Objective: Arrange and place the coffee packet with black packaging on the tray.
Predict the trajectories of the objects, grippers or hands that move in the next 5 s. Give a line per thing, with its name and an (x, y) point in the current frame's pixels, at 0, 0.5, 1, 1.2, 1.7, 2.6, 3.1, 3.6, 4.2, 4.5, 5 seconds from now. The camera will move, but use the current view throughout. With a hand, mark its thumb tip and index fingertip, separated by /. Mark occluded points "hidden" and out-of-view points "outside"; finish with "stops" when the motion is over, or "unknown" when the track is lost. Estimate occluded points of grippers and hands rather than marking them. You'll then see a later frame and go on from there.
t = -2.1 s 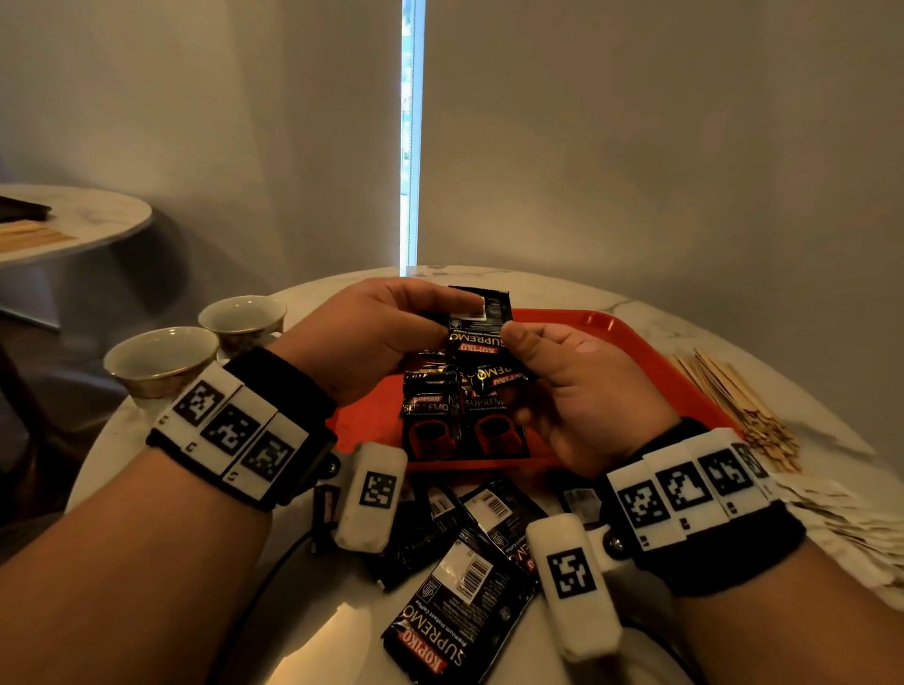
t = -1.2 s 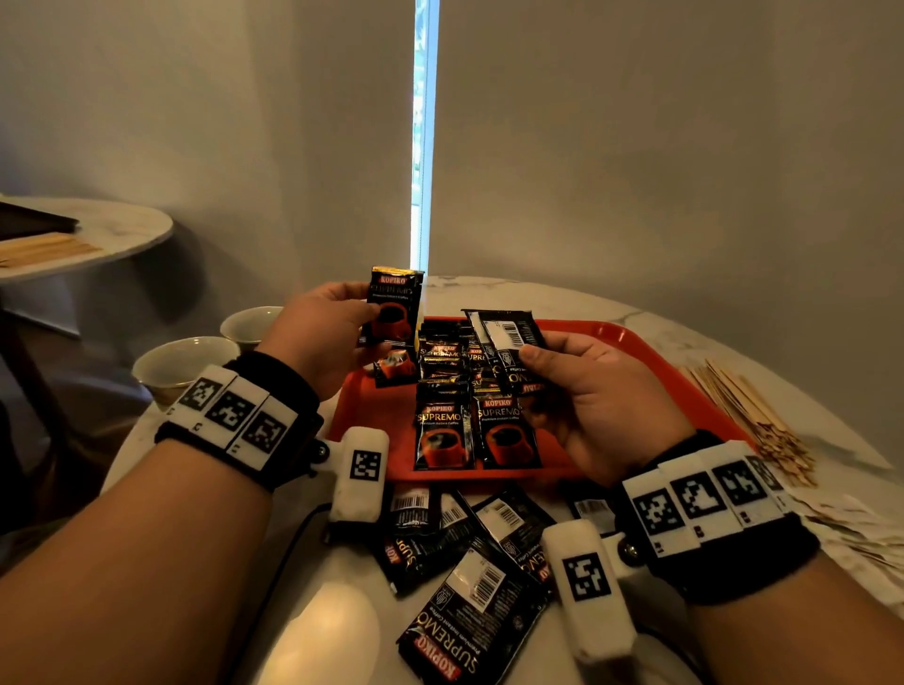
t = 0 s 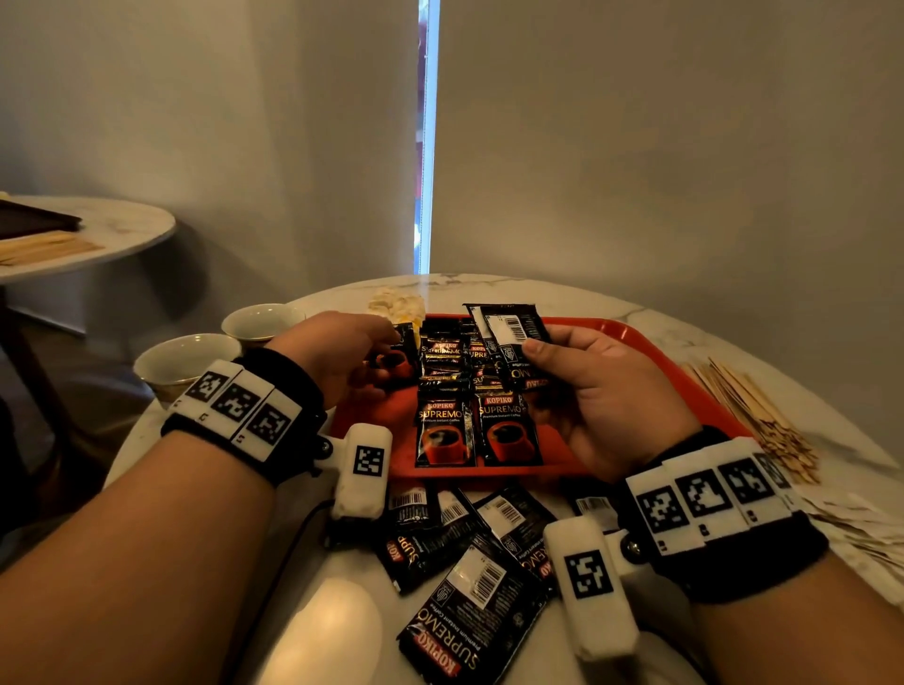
black Kopiko coffee packet: (513, 342) (515, 341) (512, 342) (510, 344) (516, 341) (544, 335) (543, 336) (544, 336) (532, 338) (531, 346) (497, 249)
left hand: (396, 340)/(399, 347) (396, 333)/(396, 337) (411, 332)/(416, 354) (409, 331)/(415, 352) (409, 279)/(408, 289) (422, 332)/(395, 332) (434, 318)/(409, 318) (425, 262)/(416, 274) (494, 331)/(497, 291) (505, 337)/(540, 320) (460, 259)/(474, 252)
right hand: (523, 347)/(515, 338) (522, 345)/(514, 336) (522, 350)/(515, 338) (521, 348)/(513, 337) (527, 346)/(519, 335) (555, 339)/(548, 333) (554, 342)/(549, 334) (553, 341)/(548, 331) (537, 334)/(540, 334) (550, 306)/(532, 334) (556, 313)/(541, 306)

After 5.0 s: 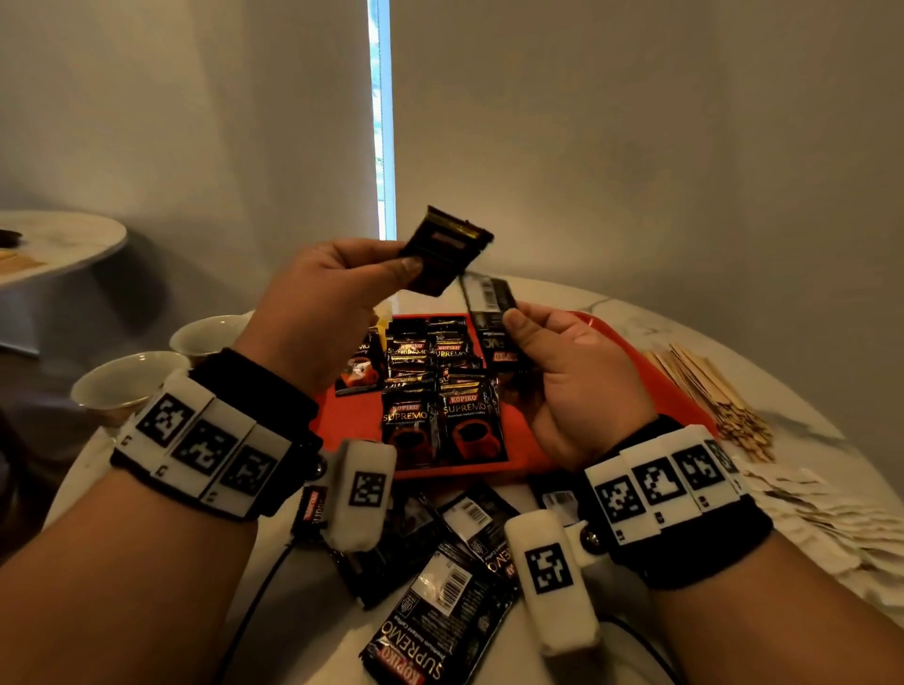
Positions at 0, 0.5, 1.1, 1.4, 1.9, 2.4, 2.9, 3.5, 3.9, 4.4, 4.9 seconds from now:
black Kopiko coffee packet: (445, 251) (462, 294) (357, 286) (349, 331) (360, 355) (359, 360) stops
black Kopiko coffee packet: (494, 323) (496, 333) (531, 364) (523, 379) (522, 379) (521, 379) (523, 374) (479, 352) (477, 323) (472, 340) (409, 309)
left hand: (410, 263)/(423, 255) (451, 319)/(452, 299) (331, 287)/(337, 260) (323, 328)/(339, 302) (335, 346)/(354, 329) (341, 331)/(342, 329) (339, 314)/(349, 307) (450, 332)/(475, 325) (433, 323)/(472, 314) (445, 310)/(447, 299) (374, 273)/(372, 274)
right hand: (508, 312)/(496, 306) (492, 330)/(494, 313) (530, 359)/(534, 351) (519, 376)/(521, 369) (517, 376)/(519, 369) (517, 375)/(519, 369) (518, 370)/(522, 366) (493, 331)/(501, 321) (501, 332)/(495, 316) (491, 337)/(482, 318) (522, 330)/(514, 330)

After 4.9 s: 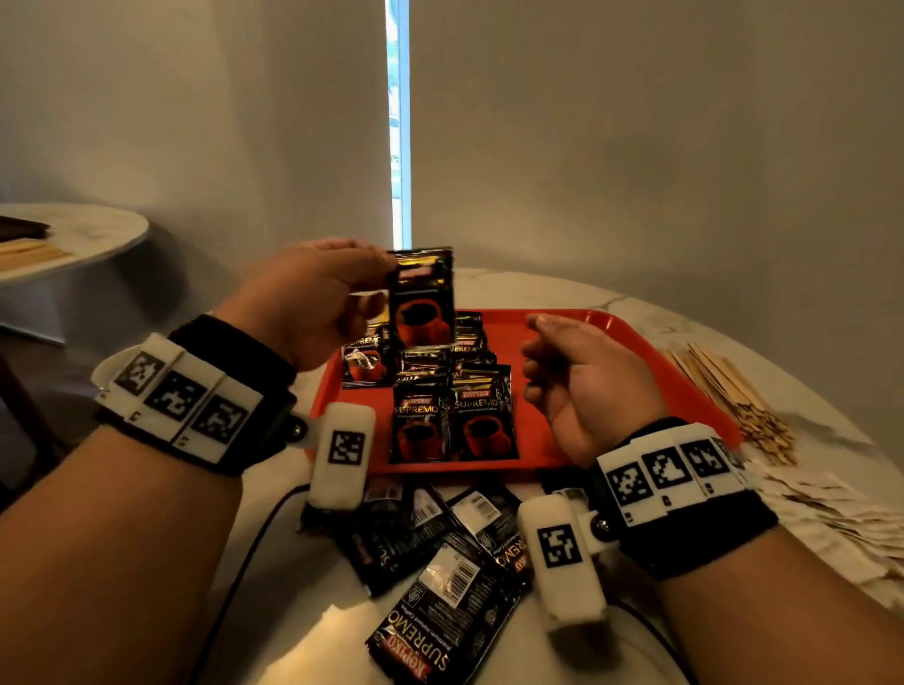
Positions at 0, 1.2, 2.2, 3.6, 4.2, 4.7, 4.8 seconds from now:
black Kopiko coffee packet: (421, 298) (370, 361) (378, 365) (343, 366) (343, 366) hidden hidden
bunch of black coffee packets: (360, 510) (360, 510) (360, 510) (297, 516) (364, 399) (405, 320) (380, 297)
left hand: (388, 264)/(385, 264) (350, 333)/(348, 336) (394, 337)/(394, 347) (296, 258)/(311, 261) (341, 252)/(356, 272) (455, 315)/(508, 315) (427, 303)/(474, 281)
right hand: (535, 323)/(527, 324) (530, 344)/(517, 372) (531, 343)/(518, 373) (369, 569)/(348, 490) (447, 395)/(435, 397) (488, 380)/(466, 333) (461, 436)/(460, 357)

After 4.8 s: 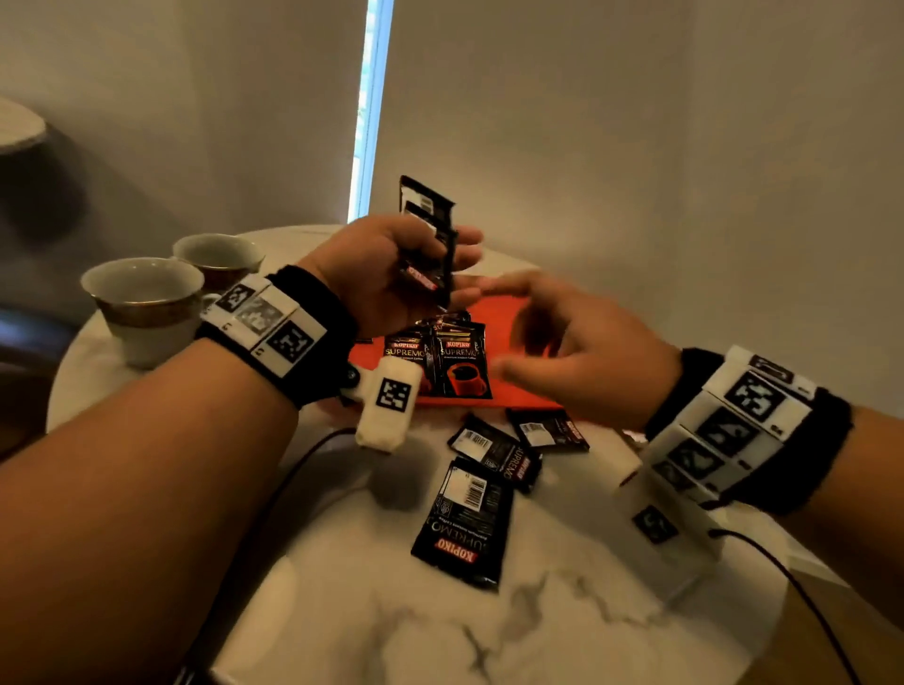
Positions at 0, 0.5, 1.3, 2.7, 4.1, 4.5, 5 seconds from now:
bunch of black coffee packets: (425, 242) (395, 247) (427, 263) (459, 282) (477, 296) (477, 292) (496, 300)
left hand: (445, 255)/(486, 242) (415, 238)/(435, 241) (452, 253)/(464, 254) (464, 220)/(516, 269) (494, 269)/(515, 290) (477, 288)/(485, 288) (494, 291)/(467, 268)
right hand: (484, 362)/(482, 301) (472, 531)/(441, 477) (493, 391)/(514, 367) (452, 330)/(485, 265) (484, 334)/(509, 285) (521, 265)/(517, 250) (512, 276)/(476, 278)

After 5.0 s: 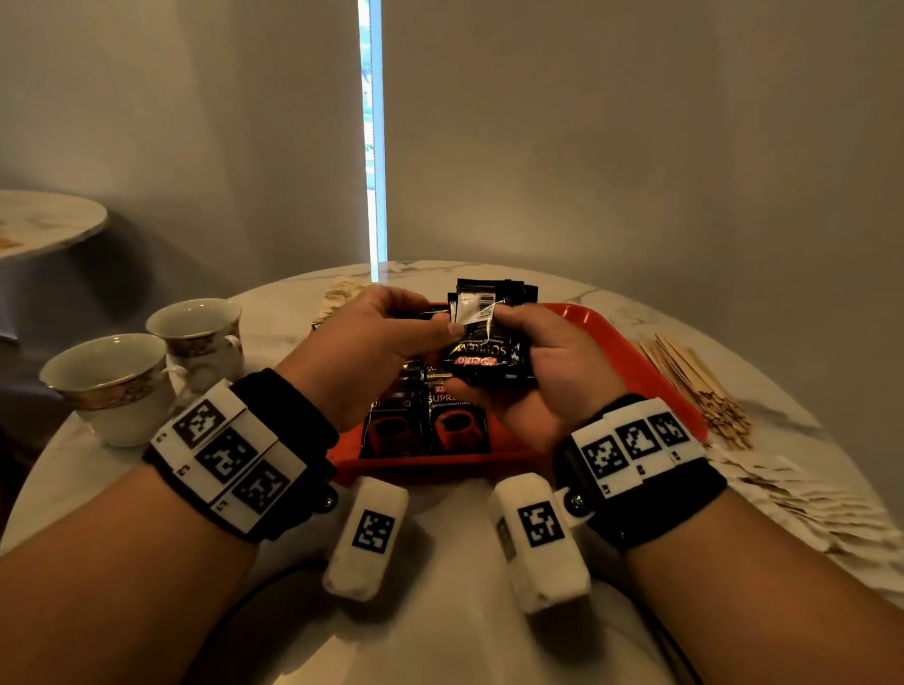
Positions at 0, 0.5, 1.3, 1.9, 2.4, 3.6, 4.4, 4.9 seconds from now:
bunch of black coffee packets: (494, 331) (507, 322) (500, 326) (511, 317) (493, 332) (533, 313) (498, 328) (484, 341)
black Kopiko coffee packet: hidden (473, 341) (434, 290) (438, 309) (421, 359) (462, 325) (436, 277) (413, 306)
left hand: (463, 328)/(441, 303) (435, 351)/(472, 308) (417, 295)/(419, 294) (427, 311)/(430, 309) (434, 305)/(432, 314) (454, 371)/(465, 329) (437, 322)/(440, 307) (400, 296)/(403, 288)
right hand: (488, 307)/(454, 312) (480, 315)/(473, 308) (476, 321)/(473, 300) (489, 312)/(483, 293) (471, 340)/(468, 307) (503, 314)/(496, 295) (471, 336)/(472, 302) (463, 350)/(460, 316)

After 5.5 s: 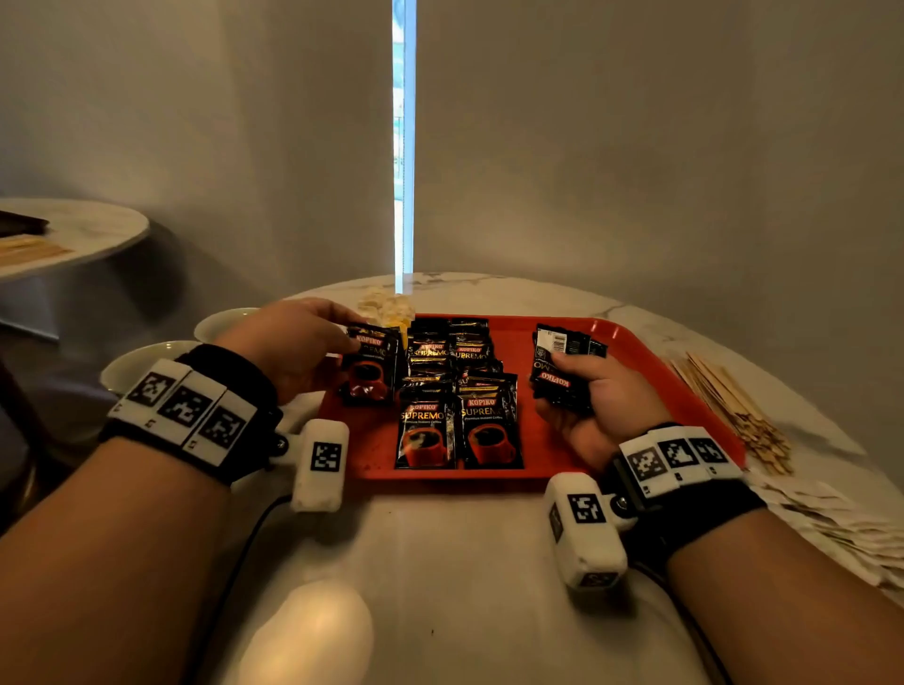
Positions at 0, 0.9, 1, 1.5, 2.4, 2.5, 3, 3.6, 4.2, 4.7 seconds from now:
bunch of black coffee packets: (568, 367) (564, 367) (564, 367) (563, 367) (527, 363) (530, 364) (552, 347) (544, 353) (527, 364) (563, 362)
black Kopiko coffee packet: (369, 364) (368, 386) (368, 385) (373, 386) hidden hidden hidden hidden hidden hidden
black Kopiko coffee packet: hidden hidden hidden hidden (506, 349) (502, 347) (475, 314) (467, 295) (452, 323) (367, 358)
left hand: (353, 349)/(368, 330) (352, 358)/(359, 341) (354, 352)/(359, 340) (379, 370)/(383, 377) (492, 351)/(487, 341) (484, 352)/(483, 339) (452, 321)/(459, 307) (456, 318)/(459, 330) (429, 291)/(432, 282) (359, 312)/(373, 303)
right hand: (546, 356)/(544, 350) (543, 356)/(538, 346) (544, 357)/(539, 347) (542, 357)/(537, 347) (506, 338)/(499, 327) (509, 328)/(495, 327) (533, 334)/(523, 318) (520, 338)/(513, 319) (508, 354)/(494, 336) (544, 348)/(539, 342)

